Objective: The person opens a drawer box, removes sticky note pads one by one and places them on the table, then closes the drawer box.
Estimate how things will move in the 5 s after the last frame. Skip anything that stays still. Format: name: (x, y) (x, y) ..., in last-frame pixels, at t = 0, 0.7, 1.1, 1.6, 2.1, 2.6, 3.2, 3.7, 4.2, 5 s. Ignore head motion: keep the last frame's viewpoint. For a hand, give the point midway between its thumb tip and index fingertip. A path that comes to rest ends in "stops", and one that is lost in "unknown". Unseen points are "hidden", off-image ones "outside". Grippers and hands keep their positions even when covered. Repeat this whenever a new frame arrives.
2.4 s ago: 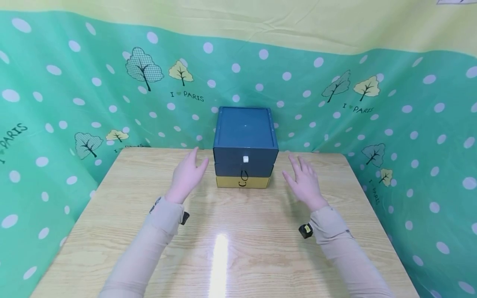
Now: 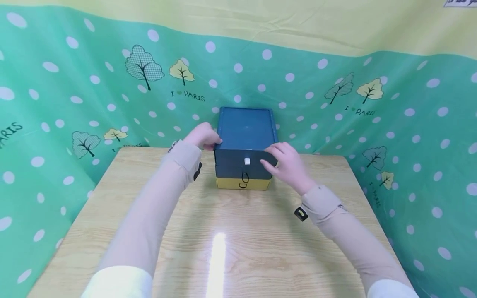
right hand: (261, 156) (243, 168) (243, 170) (246, 165) (247, 166) (245, 165) (244, 165) (244, 164) (244, 166) (244, 171)

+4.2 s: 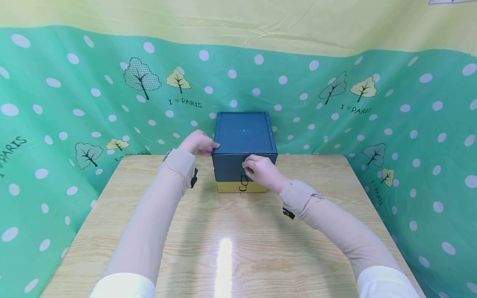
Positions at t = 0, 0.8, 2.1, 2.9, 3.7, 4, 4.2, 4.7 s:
blue drawer with white pull tab: (241, 161) (240, 164) (241, 169) (241, 173) (241, 175) stops
right hand: (241, 168) (241, 173) (242, 181) (243, 187) (242, 189) (243, 190) (244, 191) (244, 193)

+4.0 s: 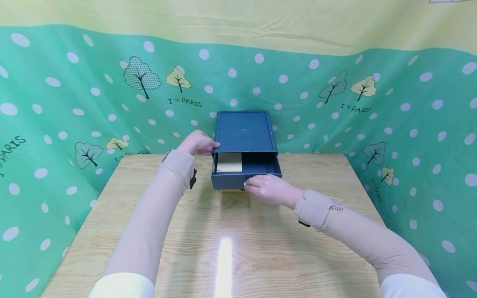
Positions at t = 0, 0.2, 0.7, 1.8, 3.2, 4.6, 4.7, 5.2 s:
blue drawer with white pull tab: (243, 175) (243, 175) (244, 177) (244, 179) (244, 181) (244, 184) stops
right hand: (244, 189) (244, 190) (245, 193) (245, 196) (243, 201) (242, 204) (242, 205) (243, 209)

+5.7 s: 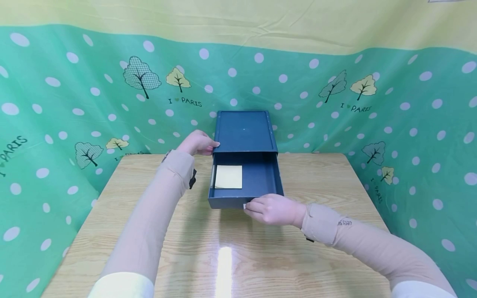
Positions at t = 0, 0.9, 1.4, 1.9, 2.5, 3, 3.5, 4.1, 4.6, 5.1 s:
right hand: (245, 210) (245, 212) (246, 212) (242, 219) (239, 212) (242, 184) (235, 170) (226, 160) (229, 170) (227, 173)

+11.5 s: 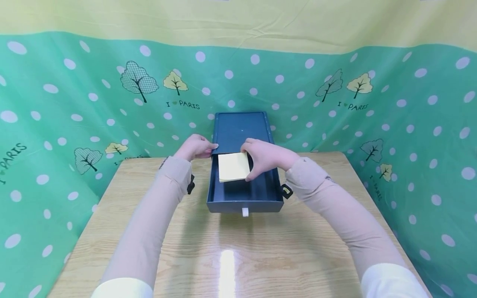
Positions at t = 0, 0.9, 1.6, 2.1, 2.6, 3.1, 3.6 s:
yellow sticky note pad: (233, 166) (254, 161) (270, 157) (282, 154) (296, 160) (296, 173) (296, 187)
right hand: (240, 168) (262, 163) (277, 159) (289, 159) (302, 165) (303, 177) (304, 188)

